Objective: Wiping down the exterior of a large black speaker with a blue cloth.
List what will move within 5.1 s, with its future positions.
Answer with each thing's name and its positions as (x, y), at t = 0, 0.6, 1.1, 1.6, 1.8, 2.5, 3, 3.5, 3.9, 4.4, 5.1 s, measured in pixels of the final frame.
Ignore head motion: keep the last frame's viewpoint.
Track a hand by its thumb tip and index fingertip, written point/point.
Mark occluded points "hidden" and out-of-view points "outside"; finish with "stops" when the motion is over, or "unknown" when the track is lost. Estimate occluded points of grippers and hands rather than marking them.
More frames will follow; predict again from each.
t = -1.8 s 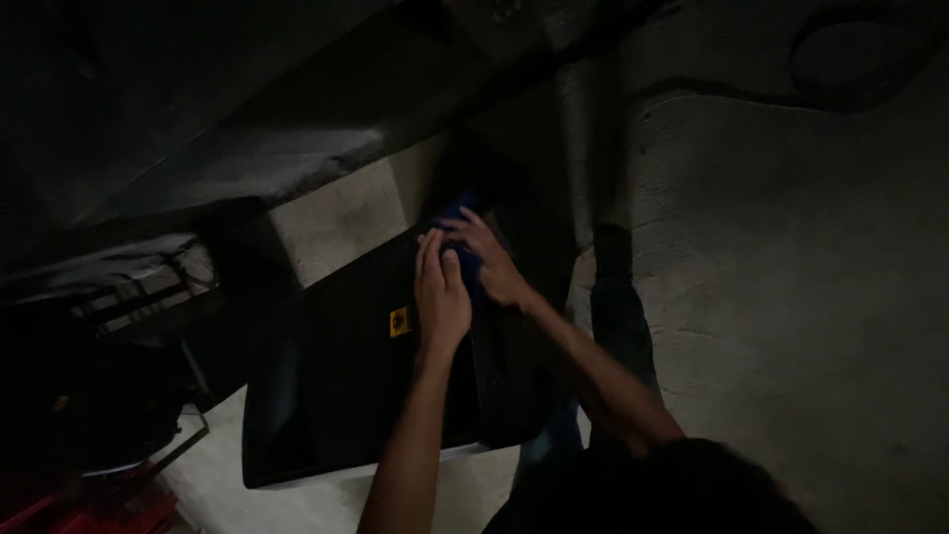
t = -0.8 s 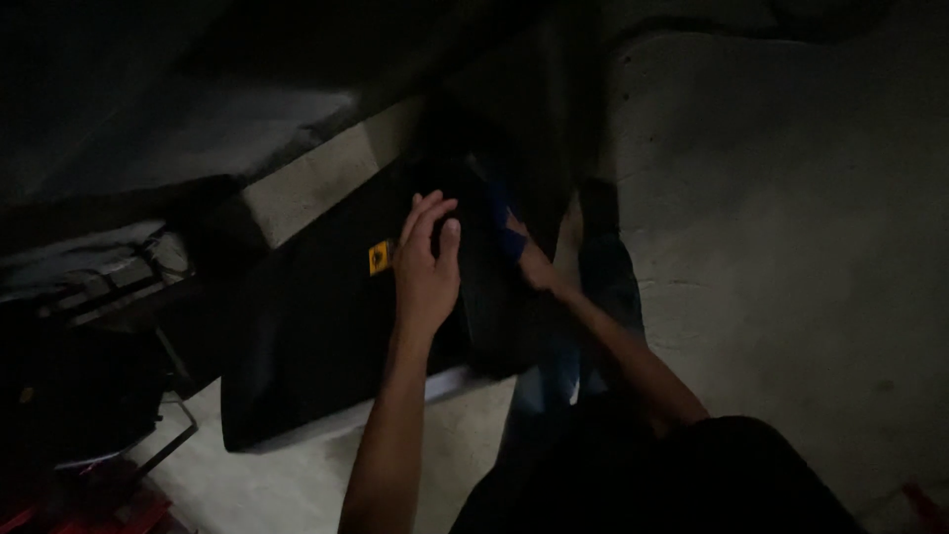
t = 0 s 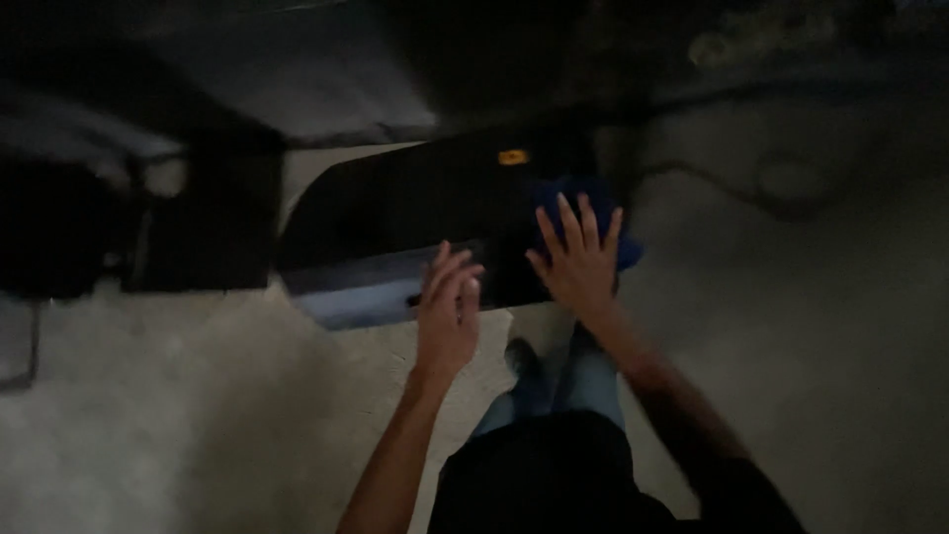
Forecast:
blue cloth: (581, 223) (496, 294) (543, 277) (438, 257) (437, 246) (430, 245) (456, 257) (473, 282) hidden hidden hidden
left hand: (470, 282)/(478, 268) (505, 365)/(494, 346) (505, 361)/(487, 345) (411, 338)/(412, 319) (394, 315)/(400, 300) (375, 303)/(385, 289) (381, 298)/(387, 284) (380, 292)/(389, 276) (378, 298)/(384, 282) (422, 273)/(427, 256) (394, 262)/(407, 249)
right hand: (529, 249)/(548, 210) (524, 337)/(486, 316) (526, 301)/(500, 277) (433, 300)/(415, 281) (421, 270)/(405, 246) (466, 280)/(446, 247) (480, 317)/(478, 292) (493, 297)/(494, 286) (502, 291)/(508, 292) (480, 281)/(486, 282) (465, 188)/(468, 184)

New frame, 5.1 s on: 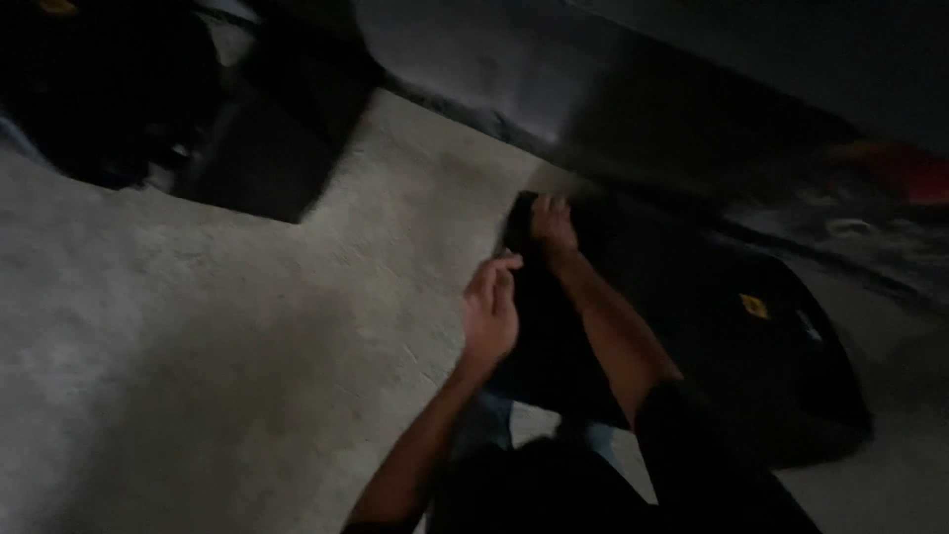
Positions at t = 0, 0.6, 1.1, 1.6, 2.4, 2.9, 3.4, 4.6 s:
blue cloth: hidden hidden hidden (567, 298) (589, 350) (560, 380) (543, 369) (367, 187)
left hand: (502, 270)/(515, 260) (511, 280)/(525, 272) (494, 265)/(504, 254) (474, 252)/(483, 241) (572, 358)/(559, 329) (554, 419)/(540, 361) (536, 361)/(539, 371) (376, 180)/(359, 186)
right hand: (542, 202)/(544, 197) (534, 211)/(542, 196) (553, 227)/(563, 227) (572, 321)/(581, 295) (608, 342)/(601, 302) (592, 328)/(580, 318) (544, 318)/(541, 270) (378, 110)/(355, 45)

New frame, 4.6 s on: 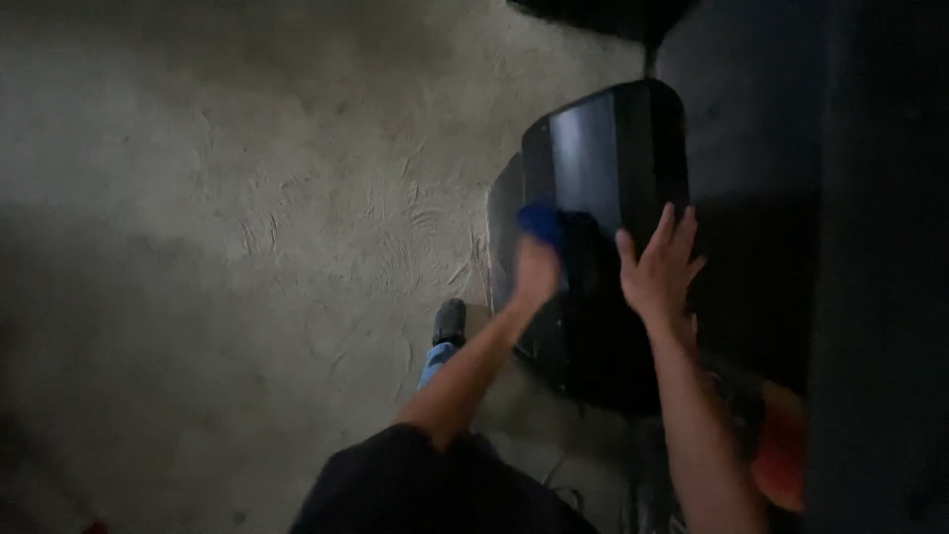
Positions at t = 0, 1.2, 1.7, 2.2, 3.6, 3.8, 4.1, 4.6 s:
blue cloth: (541, 227) (553, 204) (556, 209) (531, 281) (570, 346) (512, 304) (536, 297) (616, 212)
left hand: (551, 235)/(540, 218) (571, 234)/(563, 196) (567, 249)/(579, 216) (519, 275)/(527, 275) (583, 350)/(569, 306) (510, 286)/(513, 271) (550, 283)/(525, 260) (668, 214)/(679, 164)
right hand: (620, 235)/(670, 204) (616, 195)/(682, 154) (607, 200)/(655, 166) (611, 200)/(654, 170) (644, 215)/(678, 183) (620, 212)/(660, 181) (605, 247)/(646, 210) (611, 284)/(669, 250)

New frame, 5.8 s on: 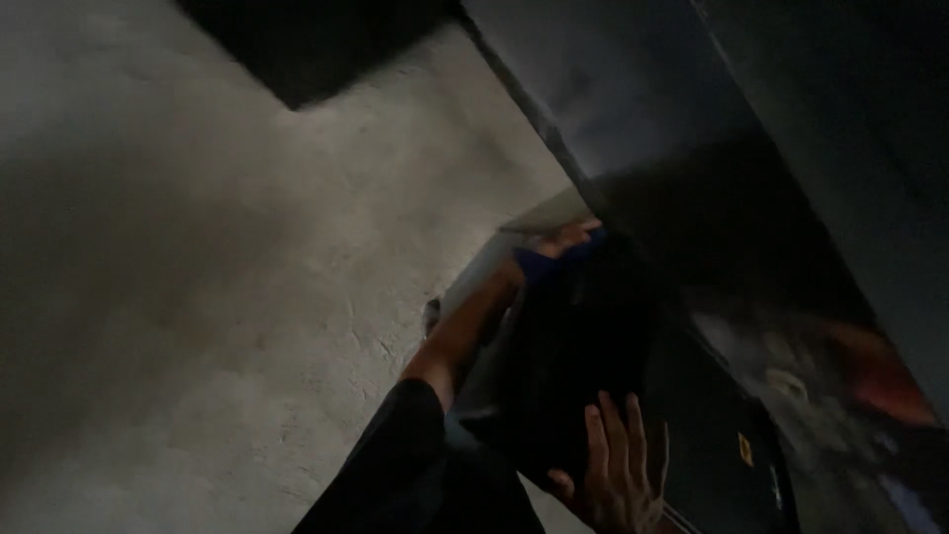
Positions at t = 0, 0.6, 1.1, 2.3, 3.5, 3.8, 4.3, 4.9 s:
blue cloth: (552, 258) (498, 275) (465, 347) outside outside outside outside outside
left hand: (585, 267)/(603, 246) (485, 319)/(490, 317) (456, 341)/(449, 347) outside outside outside outside outside
right hand: (553, 464)/(594, 406) (524, 457)/(568, 415) (547, 407)/(596, 391) outside outside outside outside outside

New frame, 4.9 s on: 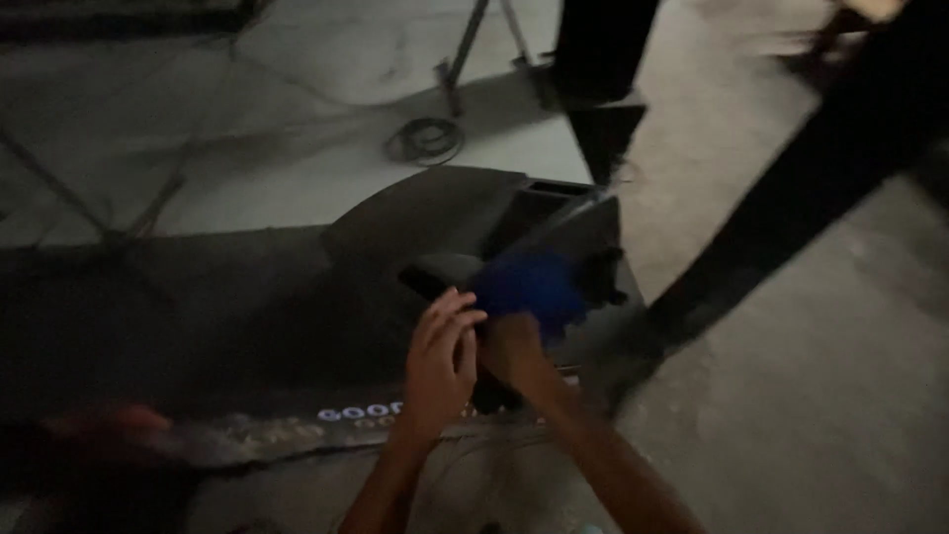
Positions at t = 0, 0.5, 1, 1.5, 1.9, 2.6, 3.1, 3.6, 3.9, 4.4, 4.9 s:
blue cloth: (529, 294) (549, 227) (495, 282) (429, 313) (482, 305) (361, 284) (358, 299) (367, 281) (451, 273) (469, 275) (376, 274)
left hand: (478, 334)/(486, 318) (404, 324)/(394, 310) (372, 345)/(367, 328) (378, 342)/(376, 329) (363, 372)/(363, 350) (297, 408)/(299, 390) (284, 399)/(282, 386) (351, 309)/(352, 305) (353, 313)/(355, 310) (325, 324)/(331, 319) (342, 318)/(343, 314)
right hand: (479, 328)/(486, 323) (551, 254)/(548, 228) (498, 321)/(504, 299) (440, 353)/(445, 319) (443, 314)/(448, 309) (413, 310)/(402, 289) (421, 289)/(404, 297) (428, 291)/(407, 289) (459, 278)/(459, 286) (454, 278)/(426, 285) (404, 292)/(380, 280)

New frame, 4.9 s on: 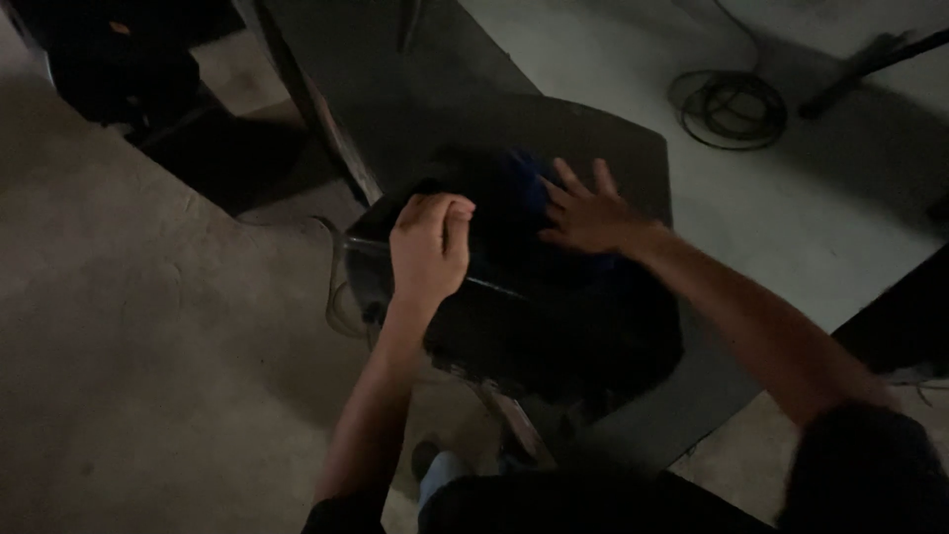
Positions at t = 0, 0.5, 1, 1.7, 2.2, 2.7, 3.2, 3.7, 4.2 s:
blue cloth: (552, 205) (574, 206) (658, 245) (748, 356) (653, 367) (635, 235) (679, 335) (426, 251) (574, 300)
left hand: (460, 208)/(470, 206) (490, 213)/(498, 206) (470, 211)/(479, 213) (721, 365)/(716, 334) (664, 328)/(663, 318) (632, 298)/(631, 293) (475, 344)/(485, 335) (428, 354)/(444, 352) (443, 347)/(448, 338)
right hand: (554, 240)/(553, 212) (599, 248)/(590, 239) (679, 283)/(674, 266) (780, 366)/(806, 326) (669, 353)/(661, 328) (652, 232)/(664, 209) (660, 322)/(703, 290) (393, 239)/(366, 198) (586, 315)/(604, 254)

